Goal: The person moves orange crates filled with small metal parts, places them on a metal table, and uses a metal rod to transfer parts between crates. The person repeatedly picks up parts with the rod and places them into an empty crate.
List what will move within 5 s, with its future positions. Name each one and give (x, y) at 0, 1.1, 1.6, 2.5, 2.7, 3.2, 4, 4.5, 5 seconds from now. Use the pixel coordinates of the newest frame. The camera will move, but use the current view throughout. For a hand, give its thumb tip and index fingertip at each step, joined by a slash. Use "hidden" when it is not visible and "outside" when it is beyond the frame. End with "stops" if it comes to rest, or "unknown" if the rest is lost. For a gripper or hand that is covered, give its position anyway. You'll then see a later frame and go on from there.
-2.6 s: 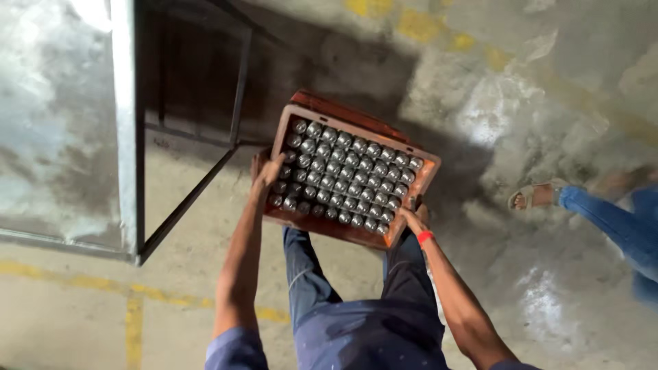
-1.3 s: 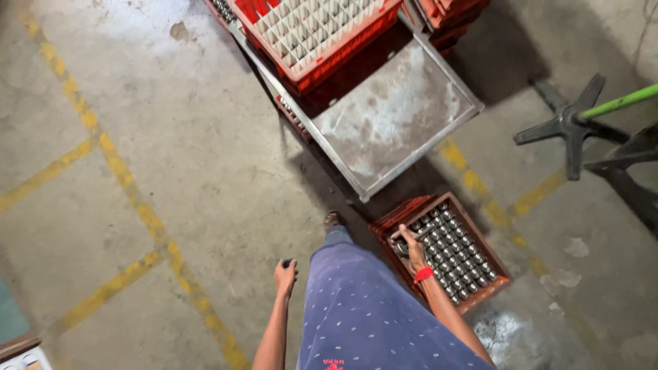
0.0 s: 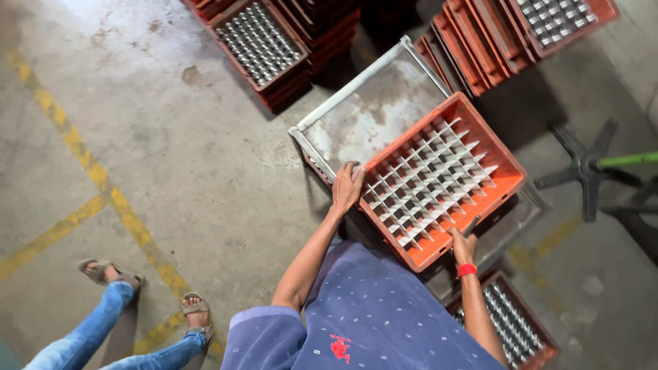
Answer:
orange crate with empty white dividers: (437, 182) (474, 229) (472, 231) (484, 222) (480, 234) (474, 237) (457, 214) stops
metal rod tool with round head: (470, 228) (502, 269) (473, 236) (443, 196) (441, 195) (434, 188) (392, 193) (322, 157) (278, 128)
left hand: (364, 165)/(358, 159) (395, 200)/(388, 189) (292, 157)/(310, 161) (294, 121)/(306, 135) (297, 115)/(311, 129) (303, 111)/(312, 116) (258, 173)/(238, 160) (231, 163)/(232, 165) (225, 122)/(225, 123)
right hand: (447, 219)/(449, 225) (489, 254)/(492, 262) (469, 213)/(462, 220) (431, 190)/(454, 192) (434, 189)/(456, 191) (432, 184)/(456, 184) (381, 174)/(373, 171) (307, 141)/(303, 152) (261, 112)/(269, 125)

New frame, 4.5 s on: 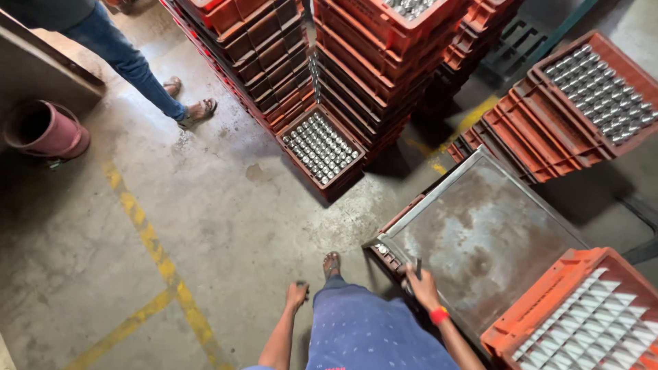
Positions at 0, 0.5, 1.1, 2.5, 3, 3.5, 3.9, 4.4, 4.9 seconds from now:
orange crate of metal parts: (321, 147) (321, 147) (321, 147) (321, 147) (321, 154) (323, 188) (325, 209) (274, 244) (373, 270)
metal rod tool with round head: (417, 271) (369, 243) (352, 231) (349, 196) (347, 186) (316, 228) (320, 244) hidden hidden
left hand: (316, 274)/(314, 273) (311, 235)/(309, 234) (277, 264)/(278, 268) (252, 222)/(250, 222) (253, 231)/(249, 230) (314, 174)/(312, 160) (335, 187)/(328, 186) (263, 201)/(260, 204) (352, 209)/(342, 208)
right hand: (402, 257)/(394, 264) (354, 231)/(358, 238) (333, 218)/(343, 232) (343, 179)/(349, 189) (335, 182)/(339, 185) (312, 208)/(321, 216) (321, 225)/(320, 231) (292, 290)/(291, 298) (400, 339)/(408, 353)

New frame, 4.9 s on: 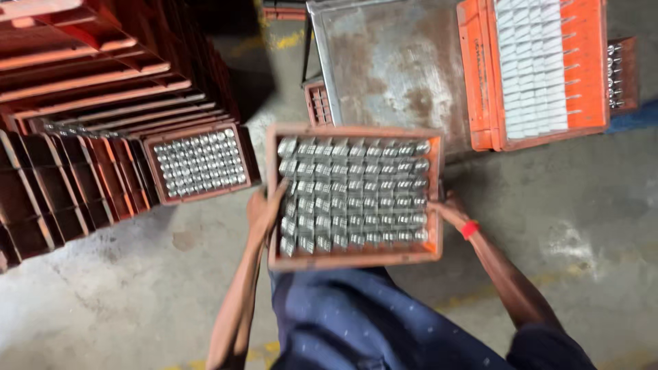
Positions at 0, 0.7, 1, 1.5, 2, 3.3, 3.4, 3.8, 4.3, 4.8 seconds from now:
orange crate of metal parts: (355, 197) (362, 180) (373, 181) (401, 123) (419, 61) (417, 55) stops
metal rod tool with round head: hidden hidden hidden (444, 199) (427, 165) (466, 48) (469, 50) (486, 85) (459, 84) (465, 78)
left hand: (283, 184)/(272, 188) (293, 148)/(280, 154) (308, 145)/(289, 150) (377, 58)/(356, 57) (428, 6)/outside (336, 170)/(327, 171) (334, 169)/(326, 170) (328, 168)/(313, 171) (334, 120)/(332, 143) (286, 171)/(288, 166)
right hand: (420, 205)/(429, 200) (416, 204)/(417, 198) (427, 222)/(426, 219) (422, 187)/(420, 191) (417, 142)/(413, 147) (448, 52)/(457, 57) (455, 49)/(462, 45) (474, 91)/(474, 71) (447, 94)/(457, 81) (449, 88)/(456, 77)

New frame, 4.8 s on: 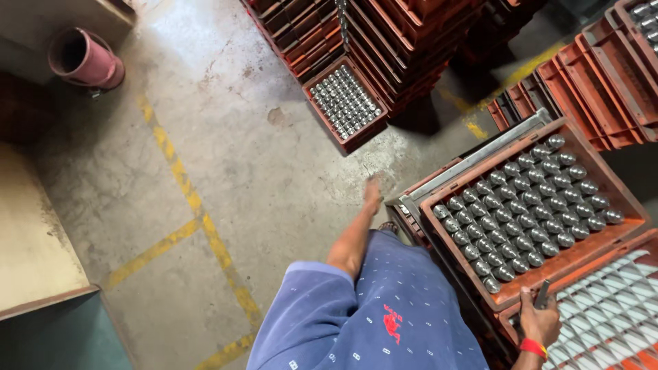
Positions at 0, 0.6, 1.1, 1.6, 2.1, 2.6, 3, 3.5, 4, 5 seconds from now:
metal rod tool with round head: (541, 296) (531, 281) (537, 323) (551, 330) (549, 329) (552, 327) (553, 326) (554, 320) (551, 322) (569, 344)
small cylindrical metal part: (492, 286) (492, 286) (492, 286) (492, 286) (492, 286) (492, 286) (492, 286) (492, 286) (492, 286) (511, 271)
left hand: (378, 161)/(380, 165) (329, 200)/(341, 204) (329, 262)/(330, 264) (379, 193)/(359, 186) (241, 78)/(239, 114) (264, 79)/(192, 85) (476, 238)/(487, 227) (326, 142)/(308, 119) (260, 64)/(246, 49) (482, 271)/(486, 268)
right hand: (521, 283)/(536, 289) (514, 271)/(543, 272) (529, 305)/(531, 296) (549, 312)/(539, 304) (550, 311)/(539, 305) (551, 309)/(540, 302) (555, 308)/(542, 300) (551, 304)/(538, 297) (548, 305)/(539, 299) (566, 325)/(547, 316)

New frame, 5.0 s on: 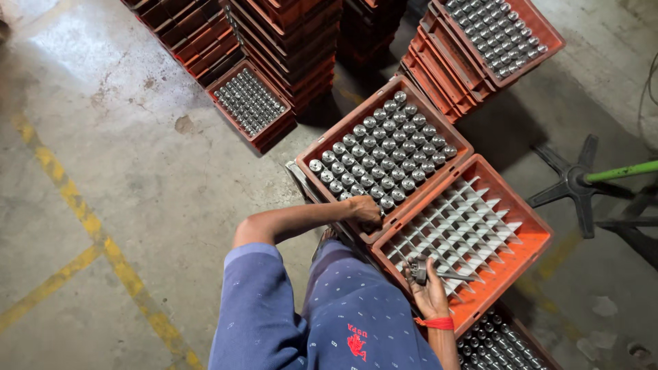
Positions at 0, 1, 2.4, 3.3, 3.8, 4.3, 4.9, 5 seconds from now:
metal rod tool with round head: (437, 272) (460, 273) (448, 272) (464, 274) (460, 286) (456, 281) (457, 269) (462, 265)
small cylindrical metal part: (377, 213) (407, 255) (408, 263) (396, 244) (392, 248) (388, 253) stops
small cylindrical metal part: (387, 202) (387, 202) (387, 202) (387, 202) (387, 202) (375, 214) (400, 218) (410, 243)
left hand: (367, 227)/(370, 224) (412, 272)/(410, 246) (400, 271)/(410, 255) (393, 257)/(387, 255) (389, 253)/(399, 245) (362, 218)/(372, 204) (419, 230)/(409, 224) (416, 253)/(416, 245)
right hand: (433, 256)/(419, 254) (451, 260)/(444, 255) (422, 272)/(434, 256) (447, 275)/(451, 264) (445, 283)/(445, 276) (437, 279)/(444, 271) (436, 270)/(442, 260) (439, 266)/(443, 255)

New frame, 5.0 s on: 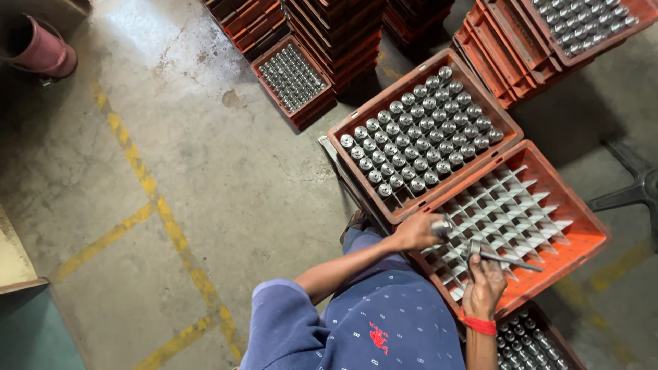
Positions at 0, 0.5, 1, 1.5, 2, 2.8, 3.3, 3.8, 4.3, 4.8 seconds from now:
metal rod tool with round head: (499, 258) (499, 271) (488, 273) (519, 288) (504, 291) (479, 286) (477, 273) (494, 289) (486, 298) (473, 284)
small cylindrical metal part: (442, 228) (448, 258) (447, 265) (434, 250) stops
small cylindrical metal part: (417, 184) (417, 184) (417, 184) (417, 184) (416, 179) (413, 172) (432, 261) (432, 269) stops
left hand: (449, 241)/(450, 232) (433, 263)/(446, 249) (439, 278)/(442, 257) (452, 209)/(468, 203) (461, 168)/(479, 154) (410, 188)/(407, 177) (423, 274)/(429, 259) (417, 268)/(426, 259) (400, 198)/(413, 194) (423, 187)/(428, 171)
right hand: (472, 256)/(479, 246) (474, 267)/(481, 258) (470, 265)/(478, 254) (496, 277)/(502, 270) (481, 280)/(488, 271) (454, 280)/(461, 273) (445, 273)/(457, 258) (465, 283)/(475, 274) (457, 288)/(469, 279) (450, 277)/(458, 270)

